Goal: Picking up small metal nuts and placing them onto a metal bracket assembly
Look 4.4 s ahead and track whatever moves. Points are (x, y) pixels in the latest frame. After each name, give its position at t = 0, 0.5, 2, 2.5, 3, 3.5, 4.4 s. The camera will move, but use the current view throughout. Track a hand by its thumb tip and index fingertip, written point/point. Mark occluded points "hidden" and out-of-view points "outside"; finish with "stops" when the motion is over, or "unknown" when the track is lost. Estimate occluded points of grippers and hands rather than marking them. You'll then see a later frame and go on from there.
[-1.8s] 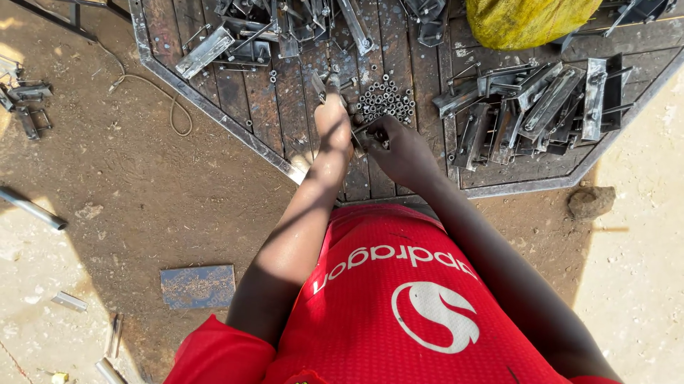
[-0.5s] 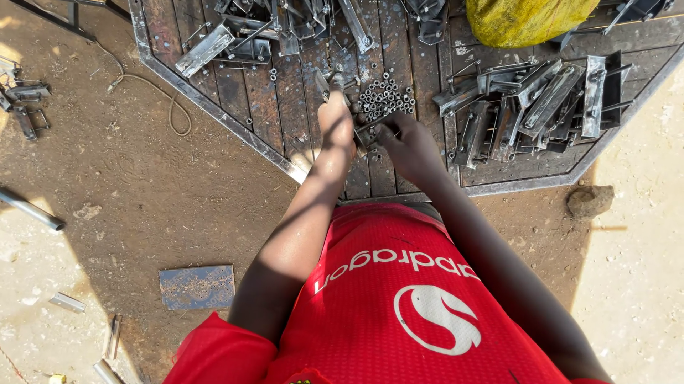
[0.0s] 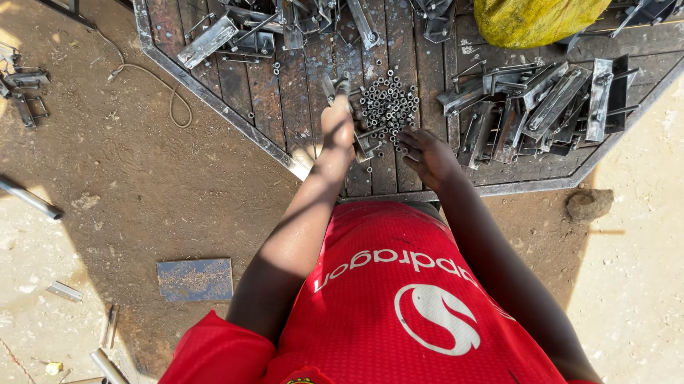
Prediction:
metal bracket with bolts: (348, 117) (368, 117) (373, 114) (376, 119) stops
left hand: (347, 91)/(360, 103) (390, 83)/(387, 112) (399, 80)/(384, 99) (393, 90)/(381, 107) (398, 91)/(390, 116) (397, 95)/(389, 118) (398, 98)/(389, 118)
right hand: (412, 131)/(404, 128) (407, 112)/(409, 101) (406, 112)/(409, 106) (408, 107)/(409, 105) (413, 107)/(414, 106) (413, 111)/(408, 117) (407, 116)/(410, 109)

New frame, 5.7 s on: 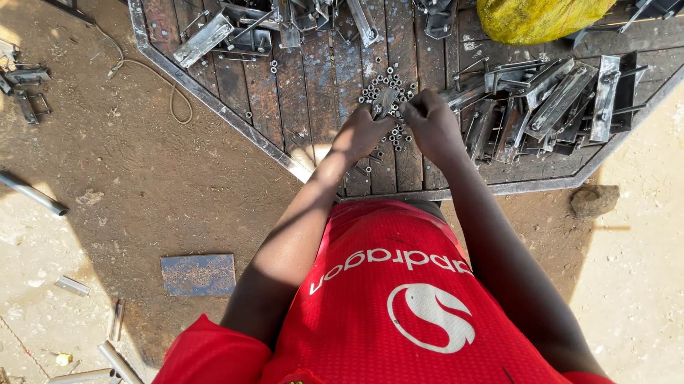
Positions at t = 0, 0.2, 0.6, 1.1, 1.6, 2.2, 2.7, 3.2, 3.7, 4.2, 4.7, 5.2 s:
metal bracket with bolts: (376, 119) (376, 120) (376, 120) (382, 120) (382, 120) (383, 120) (382, 122) (382, 126) (380, 125) (367, 132) (410, 130) (542, 77)
left hand: (397, 124)/(387, 123) (397, 126)/(389, 126) (397, 126)/(388, 123) (398, 130)/(387, 128) (401, 130)/(388, 125) (402, 129)/(386, 126) (400, 130)/(385, 128) (401, 137)/(386, 132) (397, 133)/(381, 130) (396, 119)/(375, 119) (420, 118)/(405, 120) (391, 106)/(388, 114)
right hand: (403, 107)/(409, 109) (407, 98)/(413, 103) (401, 107)/(405, 115) (399, 111)/(410, 104) (405, 110)/(407, 112) (403, 111)/(405, 112) (410, 111)/(406, 117) (405, 122)/(411, 120) (413, 120)/(406, 125) (409, 119)/(414, 110) (400, 152)/(418, 142) (533, 106)/(574, 70)

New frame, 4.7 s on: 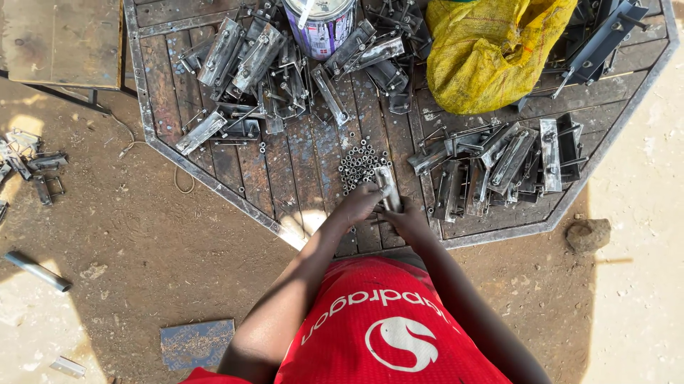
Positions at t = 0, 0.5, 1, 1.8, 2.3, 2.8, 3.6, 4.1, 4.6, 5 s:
metal bracket with bolts: (388, 192) (495, 141) stops
metal bracket with bolts: (329, 95) (329, 95) (329, 95) (338, 114) (369, 148) (364, 170) (351, 185) (338, 183) (330, 185) (334, 181)
left hand: (391, 184)/(380, 185) (367, 173)/(366, 179) (357, 160)/(357, 168) (325, 140)/(324, 141) (323, 140)/(344, 143) (338, 158)/(349, 159) (351, 166)/(338, 173) (336, 160)/(323, 170) (333, 153)/(327, 159) (340, 154)/(327, 162)
right hand: (380, 213)/(396, 202) (488, 167)/(517, 136) (379, 181)/(377, 163) (349, 133)/(348, 125) (368, 181)/(382, 161) (371, 197)/(378, 174) (380, 195)/(377, 197) (371, 194)/(370, 190) (365, 187)/(364, 195) (365, 190)/(364, 190)

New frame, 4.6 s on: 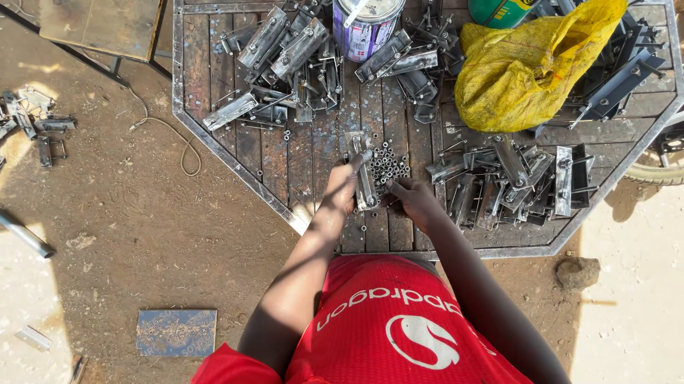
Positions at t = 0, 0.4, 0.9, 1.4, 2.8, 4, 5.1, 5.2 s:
metal bracket with bolts: (361, 171) (363, 170) (363, 173) (361, 172) (373, 180) (385, 188) stops
left hand: (371, 139)/(358, 148) (374, 144)/(355, 154) (376, 143)/(358, 155) (371, 157)/(363, 163) (388, 164)/(376, 164) (398, 179)/(393, 174) stops
right hand: (387, 183)/(384, 191) (387, 186)/(384, 186) (393, 185)/(391, 183) (389, 192)/(389, 184) (412, 181)/(399, 177) (413, 177)/(415, 183) (413, 184)/(414, 177) (419, 177)/(413, 175)

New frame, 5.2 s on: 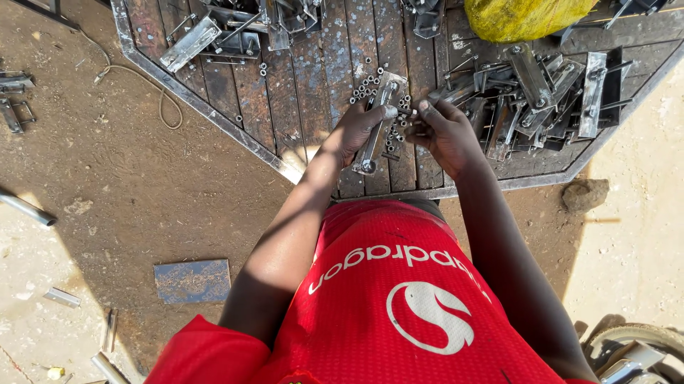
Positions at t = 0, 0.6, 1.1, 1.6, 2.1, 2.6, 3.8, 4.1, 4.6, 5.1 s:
left hand: (394, 108)/(391, 100) (400, 111)/(395, 100) (397, 115)/(394, 104) (395, 111)/(389, 100) (394, 111)/(393, 109) (393, 99)/(390, 105) (392, 104)/(390, 108) (396, 108)/(395, 112) (407, 112)/(404, 116) (399, 113)/(398, 116)
right hand: (421, 105)/(414, 104) (418, 110)/(413, 107) (418, 115)/(414, 118) (418, 114)/(419, 104) (419, 110)/(416, 115) (420, 111)/(419, 115) (429, 103)/(427, 104) (430, 104)/(432, 103) (442, 99)/(428, 114) (423, 115)/(421, 112)

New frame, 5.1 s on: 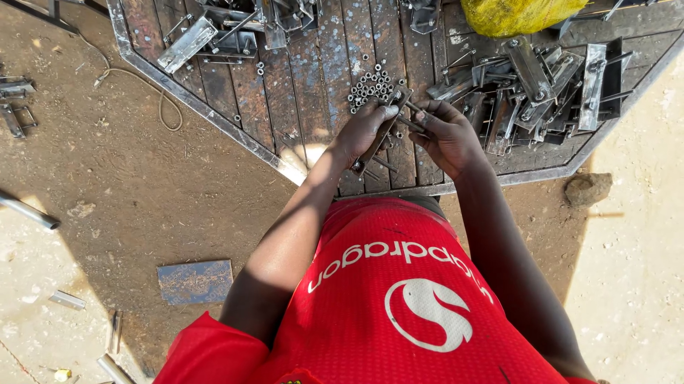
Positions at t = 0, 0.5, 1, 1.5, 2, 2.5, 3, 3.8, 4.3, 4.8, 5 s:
metal bracket with bolts: (382, 130) (378, 126) (366, 129) (395, 126) (462, 106) stops
metal bracket with bolts: hidden hidden hidden outside outside outside outside outside (255, 2) (278, 91) (339, 106)
shiny metal bracket with bolts: (187, 45) (187, 45) (187, 45) (187, 45) (187, 45) (187, 45) (187, 45) (187, 45) (187, 41) (195, 56) (195, 56)
left hand: (397, 109)/(395, 112) (395, 103)/(391, 108) (375, 111)/(349, 112) (394, 105)/(383, 110) (386, 99)/(384, 109) (351, 135)/(353, 141) (353, 155)/(349, 163) outside (267, 7)/(253, 4) (272, 106)/(275, 103) (323, 116)/(326, 114)
right hand: (420, 110)/(419, 108) (426, 103)/(415, 111) (376, 139)/(381, 131) (389, 151)/(406, 138) (458, 138)/(483, 104) (396, 135)/(396, 134) (381, 147)/(383, 146) (392, 136)/(394, 139) (381, 113)/(380, 116) (367, 102)/(362, 99) (367, 112)/(362, 106)

